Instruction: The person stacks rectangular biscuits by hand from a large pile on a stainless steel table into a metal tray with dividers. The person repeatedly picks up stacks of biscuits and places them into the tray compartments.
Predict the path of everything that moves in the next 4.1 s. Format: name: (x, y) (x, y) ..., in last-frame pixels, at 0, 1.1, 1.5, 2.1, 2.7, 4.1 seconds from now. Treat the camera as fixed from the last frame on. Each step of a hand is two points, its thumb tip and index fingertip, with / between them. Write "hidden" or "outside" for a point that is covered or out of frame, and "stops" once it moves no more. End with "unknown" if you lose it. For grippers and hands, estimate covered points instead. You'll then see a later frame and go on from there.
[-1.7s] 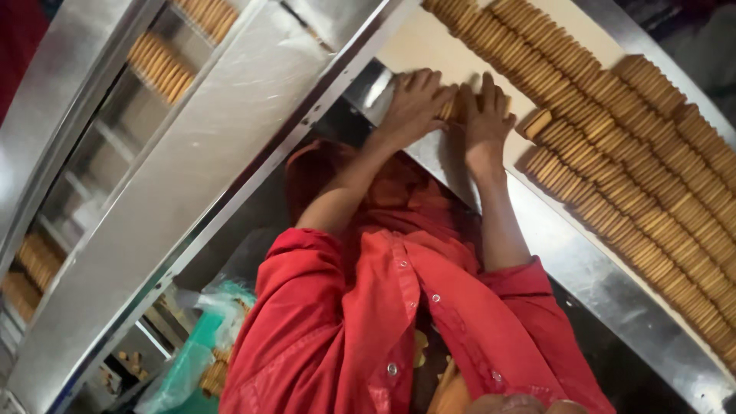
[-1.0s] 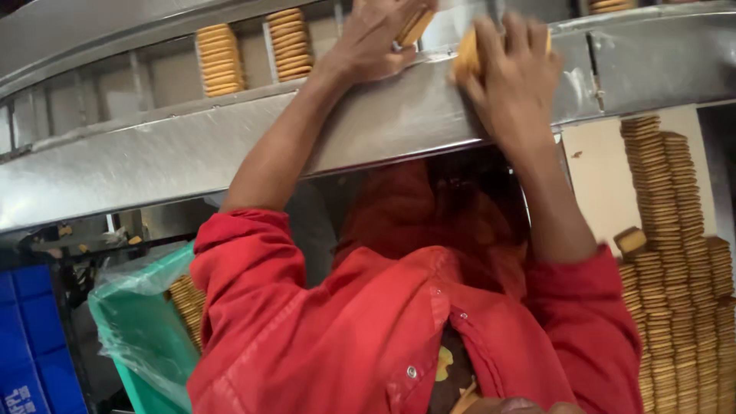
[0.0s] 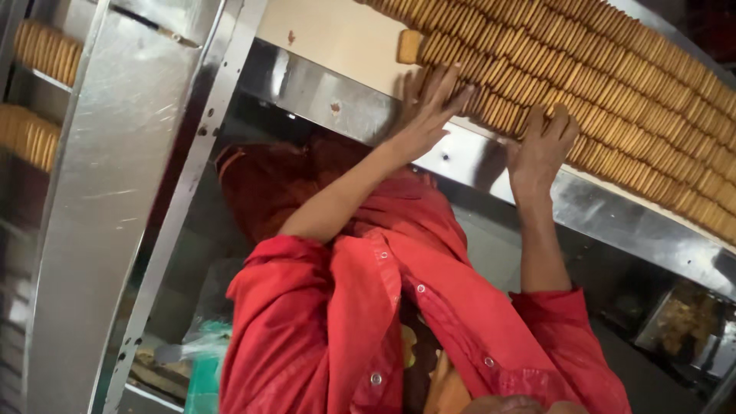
stack of biscuits: (460, 97) (65, 124) (52, 159) (36, 201) hidden hidden
stack of biscuits: (512, 118) (128, 106) (97, 115) (61, 127) hidden hidden
stack of biscuits: hidden hidden hidden (432, 60) (385, 102) (6, 202)
stack of biscuits: hidden hidden hidden (494, 90) (436, 110) (83, 125)
left hand: (446, 129)/(470, 90) (112, 128)/(80, 91) unknown
right hand: (507, 145)/(537, 109) (159, 117)/(122, 71) (133, 89)/(125, 59) (498, 125)/(528, 88) (424, 129)/(432, 88) (132, 172)/(108, 139)

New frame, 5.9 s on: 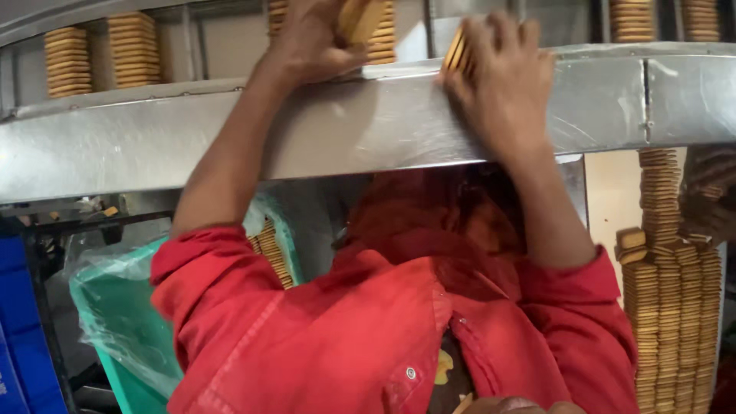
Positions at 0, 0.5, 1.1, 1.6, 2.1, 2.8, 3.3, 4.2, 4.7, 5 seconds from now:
stack of biscuits: (357, 20) (368, 35) hidden hidden hidden hidden hidden hidden hidden hidden
stack of biscuits: (469, 51) (587, 38) hidden hidden hidden hidden hidden hidden hidden hidden
stack of biscuits: hidden hidden hidden (644, 244) (591, 220) (351, 69) hidden hidden hidden hidden
stack of biscuits: hidden hidden hidden (664, 296) (617, 248) (471, 153) (495, 57) hidden hidden hidden
left hand: (362, 50)/outside (379, 53)/(384, 25) (539, 96)/(600, 37) (618, 219)/(662, 224) (594, 257)/(631, 231) (360, 93)/(349, 48) unknown
right hand: (451, 81)/(478, 29) (583, 65)/(616, 37) (581, 262)/(606, 242) (673, 325)/(693, 308) (597, 253)/(630, 239) (458, 173)/(482, 125) (474, 72)/(507, 42) (656, 61)/(665, 49) unknown

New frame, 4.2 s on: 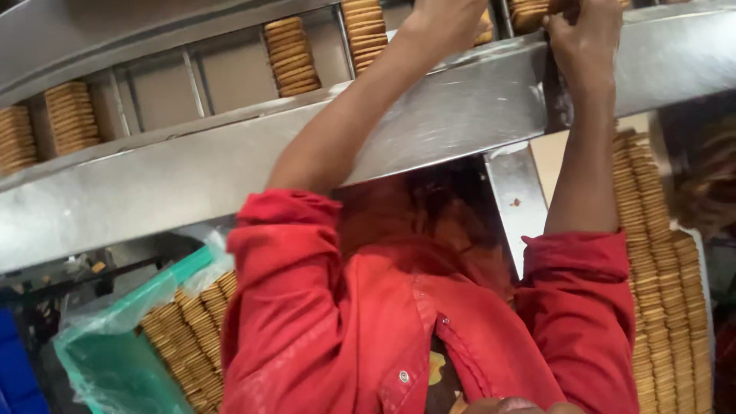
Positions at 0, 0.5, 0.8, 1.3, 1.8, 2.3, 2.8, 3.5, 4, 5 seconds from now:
stack of biscuits: hidden hidden hidden (585, 235) (548, 231) (538, 171) (183, 71) (176, 78) (282, 94) hidden
stack of biscuits: hidden hidden hidden (590, 270) (572, 267) (560, 211) (407, 66) hidden hidden hidden
stack of biscuits: hidden hidden hidden hidden hidden hidden hidden hidden (570, 195) (511, 206)
stack of biscuits: hidden hidden hidden hidden hidden hidden hidden hidden (588, 245) (539, 230)

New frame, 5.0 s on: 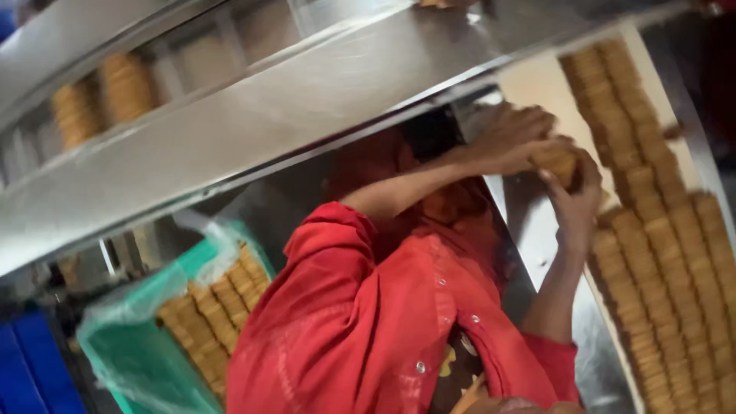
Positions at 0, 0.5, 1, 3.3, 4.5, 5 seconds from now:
stack of biscuits: (527, 138) outside outside hidden hidden hidden
stack of biscuits: (559, 164) (412, 10) hidden hidden hidden hidden
stack of biscuits: hidden hidden hidden hidden (528, 176) (359, 75)
stack of biscuits: hidden hidden hidden hidden (559, 206) (416, 95)
left hand: (540, 159)/(571, 138) (345, 6)/outside (440, 69)/(457, 33) unknown
right hand: (540, 169)/(569, 143) (411, 36)/outside (433, 106)/(451, 62) (315, 85)/(335, 36) (533, 213)/(576, 192) (386, 126)/(422, 77)

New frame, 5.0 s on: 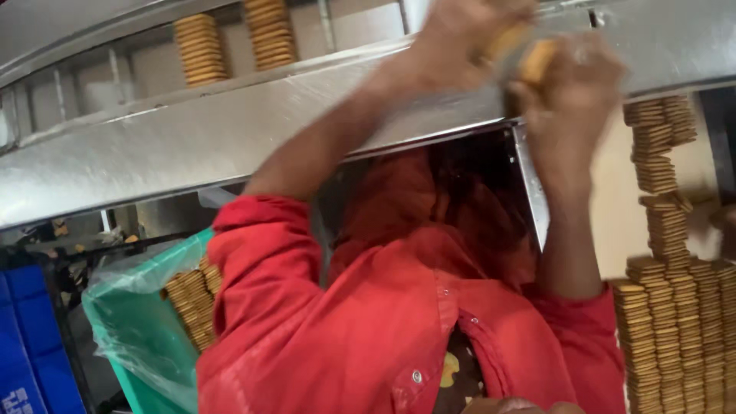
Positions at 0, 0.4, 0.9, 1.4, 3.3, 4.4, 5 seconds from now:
stack of biscuits: (501, 39) (340, 9) hidden hidden hidden hidden hidden
stack of biscuits: (545, 64) (435, 19) hidden hidden hidden hidden hidden
stack of biscuits: hidden hidden hidden (627, 278) (274, 45) hidden hidden
stack of biscuits: hidden hidden hidden (656, 333) (454, 24) hidden hidden
stack of biscuits: hidden hidden hidden hidden hidden (572, 187) (589, 161)
left hand: (506, 56)/(524, 21) (423, 16)/(419, 16) (585, 254)/(634, 244) (599, 274)/(649, 277) (306, 89)/(307, 35) (567, 229)/(614, 202) (596, 198)/(639, 195)

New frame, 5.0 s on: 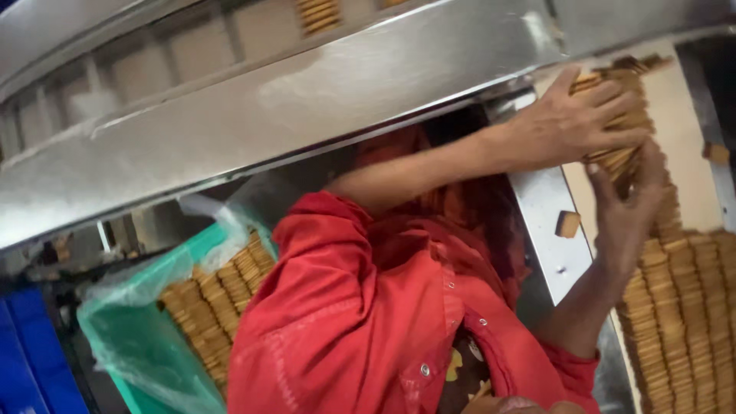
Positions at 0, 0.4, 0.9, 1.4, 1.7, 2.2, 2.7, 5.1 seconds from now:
stack of biscuits: (596, 103) (297, 10) (310, 12) hidden hidden hidden hidden hidden
stack of biscuits: (619, 159) (445, 64) hidden hidden hidden hidden hidden hidden
single rectangular biscuit: (567, 224) (567, 224) (567, 224) (567, 224) (568, 257) hidden hidden hidden
stack of biscuits: hidden hidden hidden hidden (624, 287) (608, 281) (532, 237) hidden
stack of biscuits: hidden hidden hidden hidden (649, 341) (634, 331) (561, 269) hidden
left hand: (603, 141)/(644, 129) (311, 30)/(304, 10) (308, 25)/outside (478, 193)/(503, 181) (560, 251)/(589, 249) (568, 262)/(603, 248) (536, 267)/(569, 246) (239, 127)/(242, 99)
right hand: (584, 169)/(632, 136) (433, 95)/(450, 37) outside (438, 197)/(453, 166) (506, 284)/(513, 274) (604, 341)/(646, 337) (537, 278)/(570, 257) unknown

